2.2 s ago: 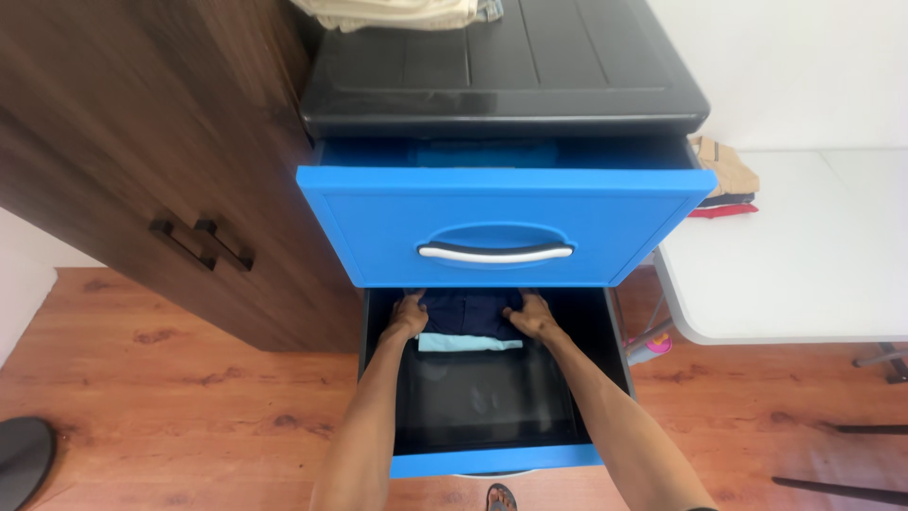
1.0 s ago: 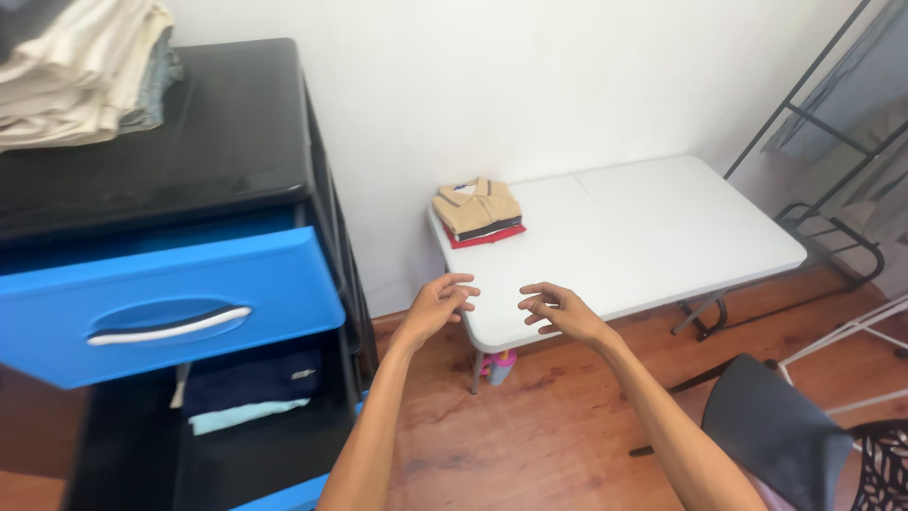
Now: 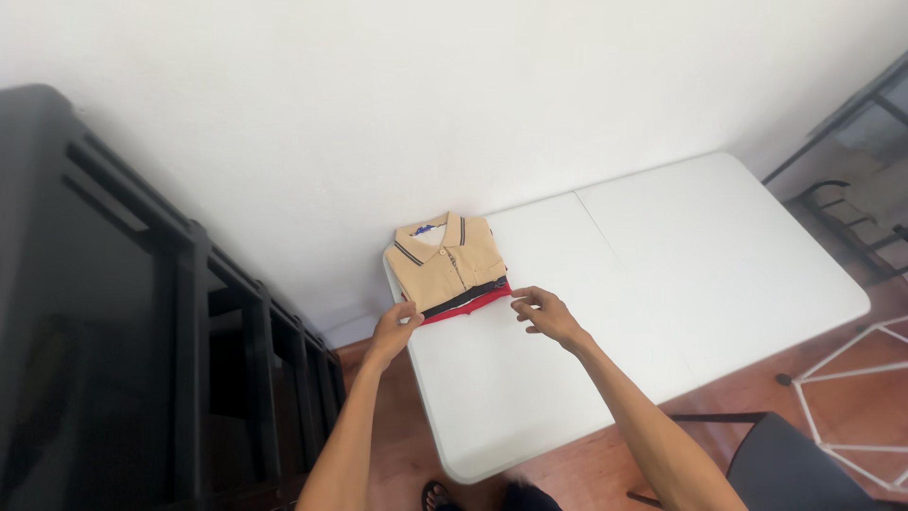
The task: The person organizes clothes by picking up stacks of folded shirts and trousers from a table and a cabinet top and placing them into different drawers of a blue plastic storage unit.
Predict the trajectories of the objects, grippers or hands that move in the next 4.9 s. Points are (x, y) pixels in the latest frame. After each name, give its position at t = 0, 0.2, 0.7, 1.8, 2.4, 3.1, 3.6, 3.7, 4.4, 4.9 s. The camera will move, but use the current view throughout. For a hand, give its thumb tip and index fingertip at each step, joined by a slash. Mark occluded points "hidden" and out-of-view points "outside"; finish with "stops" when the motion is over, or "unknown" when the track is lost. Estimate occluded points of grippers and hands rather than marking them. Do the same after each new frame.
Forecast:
stack of folded polo shirts, beige on top: (448, 265) (451, 270) (451, 278) (495, 343) outside outside outside outside outside outside
left hand: (422, 316)/(415, 305) (424, 307)/(403, 299) (432, 299)/(387, 285) (455, 356)/(456, 309) outside outside outside outside outside outside
right hand: (519, 306)/(514, 297) (508, 286)/(514, 277) (466, 285)/(500, 252) (516, 354)/(540, 291) outside/(564, 502) outside outside outside outside outside

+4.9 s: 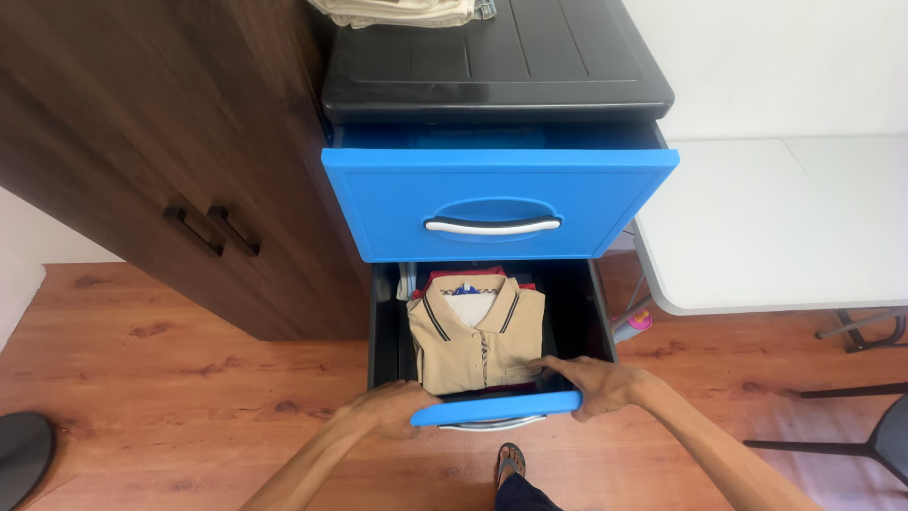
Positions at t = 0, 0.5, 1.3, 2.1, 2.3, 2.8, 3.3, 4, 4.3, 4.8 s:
blue plastic drawer: (494, 409) (472, 302) (475, 292) (475, 292) (475, 292) (475, 292) (475, 292) (475, 292) hidden hidden
blue plastic drawer: (469, 352) (469, 352) (469, 352) (473, 385) (475, 419) (479, 429) (460, 427) hidden hidden hidden
left hand: (413, 434)/(437, 410) (403, 300)/(419, 280) (425, 311)/(428, 282) (406, 383)/(420, 370) (406, 421)/(421, 409) (411, 435)/(427, 420) (417, 320)/(427, 301) outside (394, 8)/outside outside
right hand: (580, 422)/(538, 363) (543, 295)/(531, 266) (524, 303)/(521, 283) (522, 384)/(514, 368) (530, 418)/(522, 402) (536, 431)/(526, 418) (503, 320)/(495, 306) outside outside outside

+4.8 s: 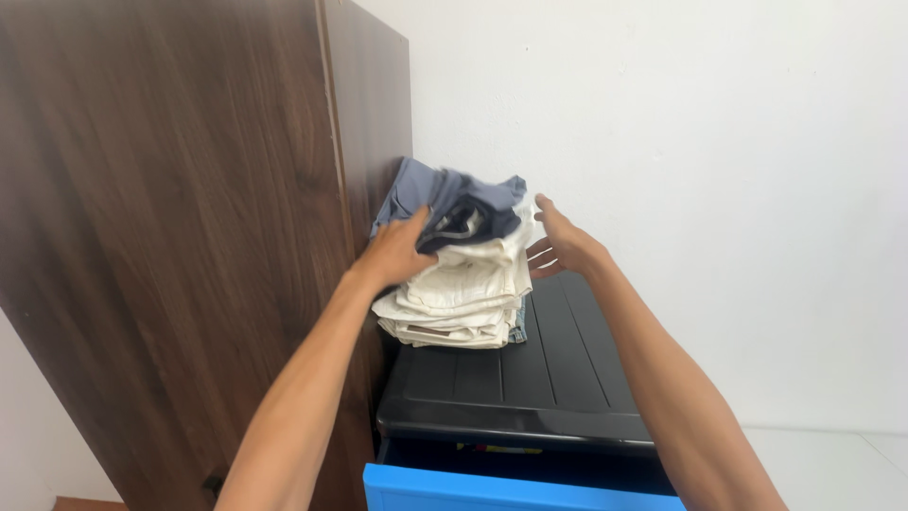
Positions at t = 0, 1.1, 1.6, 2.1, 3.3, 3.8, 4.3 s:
stack of folded trousers, grey on top: (454, 216) (445, 192) (442, 199) (441, 186) (467, 228) (459, 208) (468, 262)
left hand: (437, 263)/(427, 203) (437, 230)/(441, 144) (444, 238)/(451, 158) (444, 215)/(435, 140) (446, 277)/(450, 208) (449, 287)/(448, 218) (349, 276)/(392, 276)
right hand: (540, 197)/(538, 216) (534, 205)/(526, 241) (530, 216)/(535, 242) (508, 207)/(506, 227) (523, 184)/(482, 202) (499, 202)/(510, 192) (541, 208)/(522, 188)

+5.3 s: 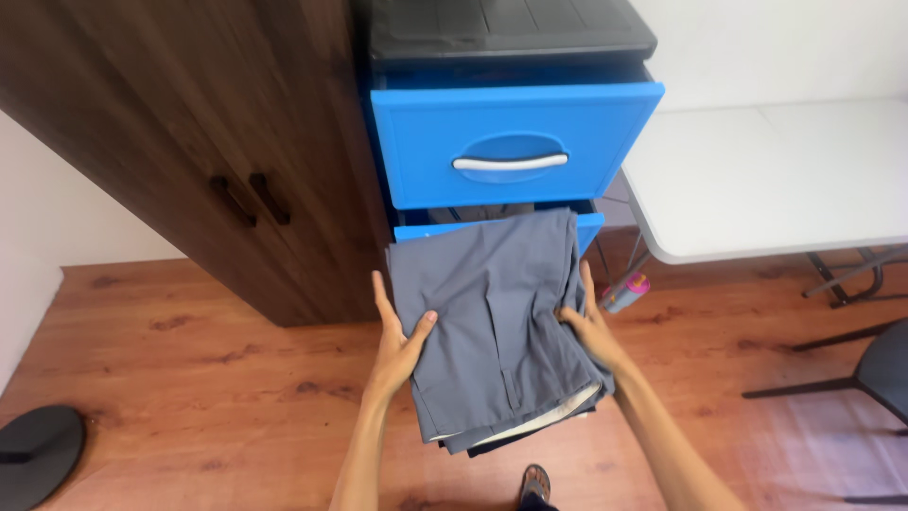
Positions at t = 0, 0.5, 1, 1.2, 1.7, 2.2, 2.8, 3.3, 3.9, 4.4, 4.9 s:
stack of folded trousers, grey on top: (497, 326) (516, 364) (512, 335) (507, 320) (486, 319) (494, 315) (497, 303) (491, 302) (483, 281) (487, 281) (492, 296)
left hand: (433, 314)/(376, 277) (469, 367)/(446, 326) (471, 346)/(462, 324) (470, 325)/(463, 307) (466, 332)/(460, 358) (450, 327)/(422, 312) (462, 324)/(427, 302) (449, 313)/(433, 303) (444, 286)/(431, 281) (467, 318)/(461, 278) (474, 312)/(473, 287)
right hand: (558, 317)/(580, 262) (558, 379)/(571, 341) (544, 334)/(540, 328) (533, 320)/(551, 298) (513, 306)/(526, 299) (518, 354)/(537, 356) (515, 324)/(548, 286) (521, 328)/(536, 277) (509, 294)/(523, 254) (518, 312)/(517, 272) (504, 309)/(505, 270)

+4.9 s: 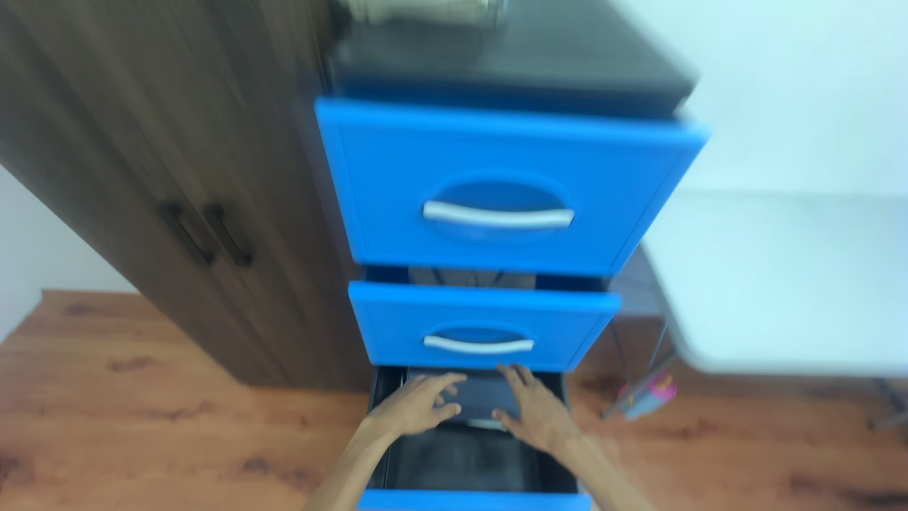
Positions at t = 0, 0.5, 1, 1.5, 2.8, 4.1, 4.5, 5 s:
stack of folded white and cream trousers: (423, 11) (423, 11) (423, 11) (435, 34) outside (469, 475) (477, 509) (490, 483)
left hand: (457, 416)/(462, 379) (453, 221)/(453, 168) (411, 4)/outside (433, 21)/outside outside (398, 479)/(348, 425) (416, 474)/(387, 450) (443, 452)/(455, 442)
right hand: (499, 416)/(505, 361) (510, 257)/(526, 176) outside outside/(524, 7) outside (551, 429)/(552, 376) (542, 485)/(547, 450) (546, 463)/(543, 440)

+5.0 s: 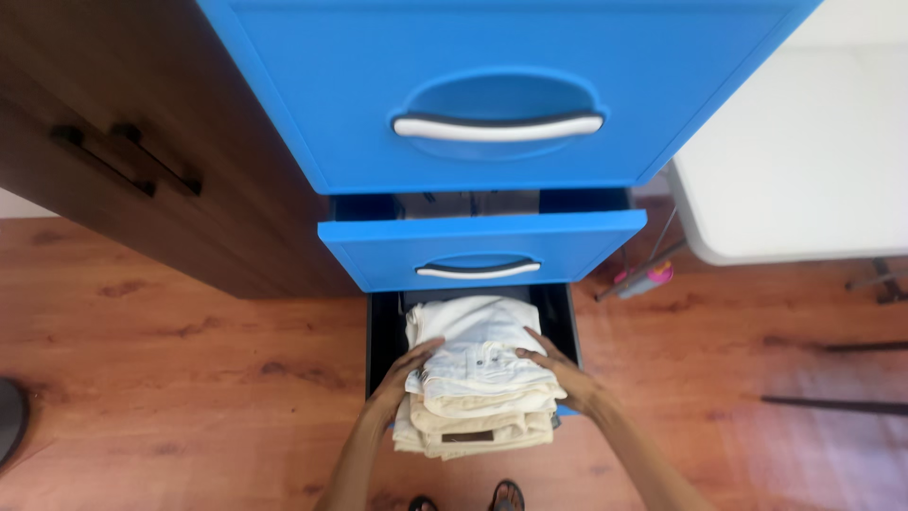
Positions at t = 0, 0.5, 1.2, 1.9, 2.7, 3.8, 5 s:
stack of folded white and cream trousers: (475, 375) (471, 373) (470, 342) (472, 350) (456, 350) stops
blue plastic drawer: (497, 97) (497, 97) (497, 97) (497, 97) (497, 97) (487, 94) (491, 141)
left hand: (428, 352)/(440, 340) (421, 356)/(437, 331) (439, 300)/(447, 293) (453, 328)/(466, 329) (399, 307)/(393, 290) (307, 153)/(252, 84) (348, 258)/(325, 223)
right hand: (530, 355)/(528, 334) (526, 357)/(530, 344) (496, 353)/(533, 344) (468, 379)/(468, 383) (563, 290)/(588, 276) (608, 145)/(681, 102) (606, 236)/(626, 215)

